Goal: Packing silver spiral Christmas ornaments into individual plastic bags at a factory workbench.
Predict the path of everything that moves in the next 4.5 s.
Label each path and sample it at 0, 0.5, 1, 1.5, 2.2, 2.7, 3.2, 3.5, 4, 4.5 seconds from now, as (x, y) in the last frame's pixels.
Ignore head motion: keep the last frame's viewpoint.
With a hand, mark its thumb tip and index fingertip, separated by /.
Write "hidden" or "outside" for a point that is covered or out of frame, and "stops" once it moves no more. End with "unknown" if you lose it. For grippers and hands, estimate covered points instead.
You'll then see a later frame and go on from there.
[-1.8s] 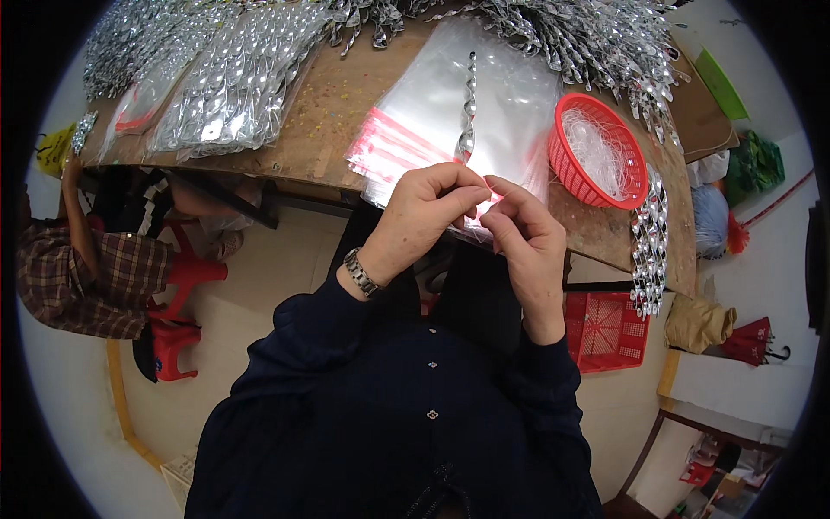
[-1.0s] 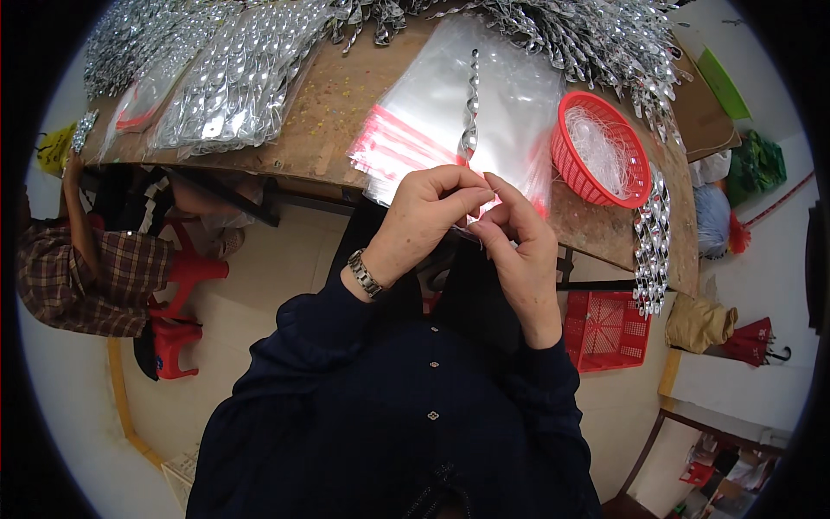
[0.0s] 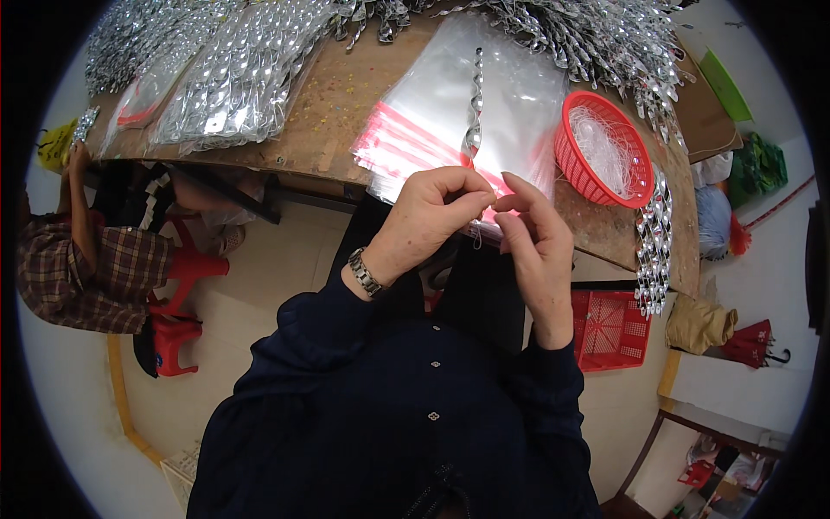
thin clear hanging string: (482, 221) (502, 216) (512, 212) (529, 180) (512, 186) (504, 193) (503, 188) (510, 202) (507, 197) (505, 189)
left hand: (486, 197)/(493, 199) (495, 212)/(499, 216) (504, 214)/(506, 212) (503, 188)/(511, 189) (500, 185)/(505, 189) (499, 189)/(502, 192) (492, 185)/(499, 193) (495, 193)/(501, 202) (500, 197)/(504, 205) (496, 190)/(500, 199)
right hand: (503, 218)/(506, 177) (524, 209)/(514, 181) (530, 208)/(534, 205) (567, 170)/(561, 178) (521, 205)/(522, 206) (506, 218)/(510, 215) (519, 202)/(521, 201) (525, 193)/(524, 196) (520, 188)/(517, 188) (520, 200)/(520, 193)

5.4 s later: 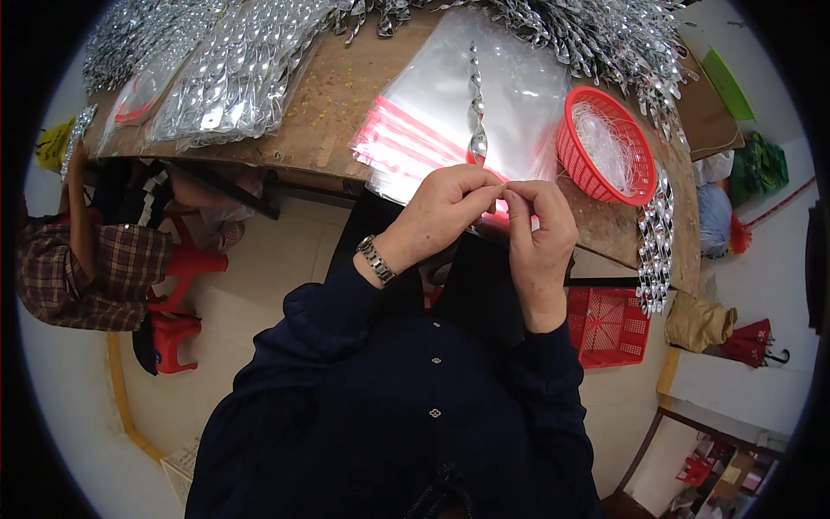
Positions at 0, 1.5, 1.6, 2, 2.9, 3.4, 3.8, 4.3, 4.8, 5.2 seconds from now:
silver spiral ornament: (477, 110) (476, 108) (476, 108) (476, 110) (478, 114) (467, 107) (474, 112) (468, 108) (496, 125) (504, 172)
thin clear hanging string: (503, 188) (505, 188) (505, 188) (512, 193) (531, 199) (539, 188) (514, 199) (521, 192) (502, 226) (501, 287)
left hand: (496, 190)/(500, 196) (498, 188)/(500, 195) (498, 188)/(500, 195) (499, 190)/(501, 197) (502, 197)/(498, 199) (470, 180)/(468, 182) (484, 191)/(485, 195) (458, 181)/(456, 181) (474, 209)/(476, 213) (470, 274)/(477, 276)
right hand: (514, 193)/(516, 189) (516, 194)/(510, 190) (515, 195)/(510, 189) (526, 191)/(521, 190) (588, 181)/(580, 193) (620, 186)/(615, 193) (547, 206)/(552, 193) (581, 211)/(584, 211) (534, 203)/(535, 181) (502, 158)/(492, 144)

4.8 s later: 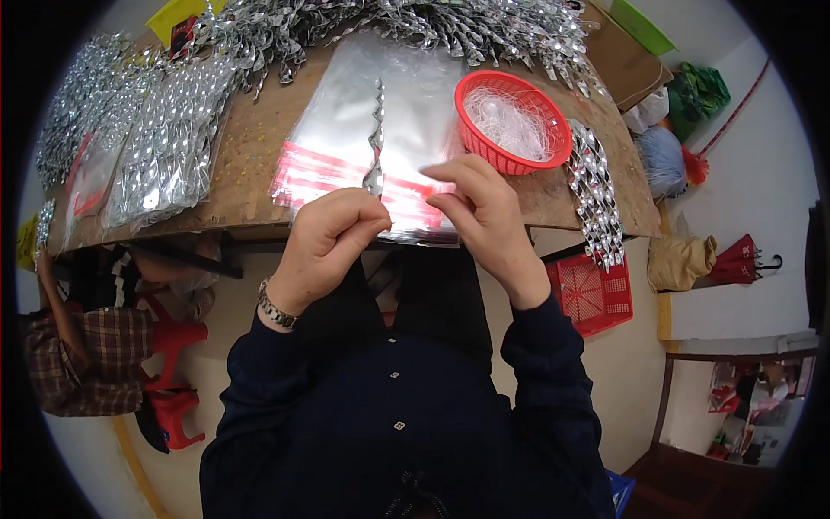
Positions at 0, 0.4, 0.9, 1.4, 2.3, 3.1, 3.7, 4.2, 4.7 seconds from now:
silver spiral ornament: (376, 140) (390, 180) (487, 129) (625, 153) (601, 184) hidden hidden hidden hidden
thin clear hanging string: (407, 230) (400, 284) (406, 333) hidden hidden hidden hidden hidden hidden
left hand: (377, 222)/(380, 224) (369, 280)/(371, 280) (390, 334)/(408, 316) (429, 268)/(446, 262) (407, 235)/(417, 234) (350, 158)/(359, 152) (354, 147)/(361, 142) (356, 156)/(363, 151) (359, 168)/(365, 166)
right hand: (439, 199)/(432, 178) (399, 167)/(385, 157) (521, 124)/(509, 107) (627, 190)/(635, 191) (601, 184)/(603, 178) (457, 296)/(459, 287) (455, 326)/(457, 311) (440, 319)/(440, 305) (419, 306)/(418, 294)

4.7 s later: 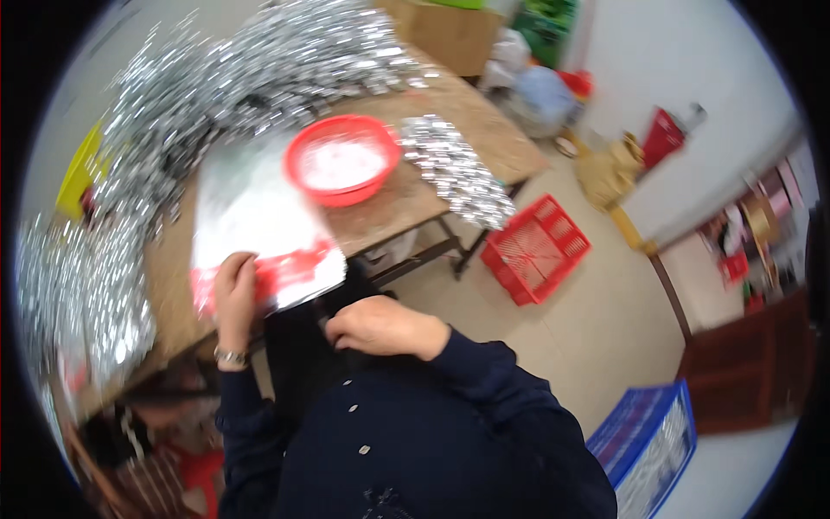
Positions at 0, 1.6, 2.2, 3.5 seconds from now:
silver spiral ornament: hidden hidden (222, 154) (235, 193)
left hand: (250, 261)/(255, 257) (251, 129)/(251, 125) (212, 155)/(224, 164) (254, 251)/(258, 251)
right hand: (343, 347)/(339, 337) (339, 351)/(334, 346) (336, 353)/(329, 348) (335, 327)/(315, 317)

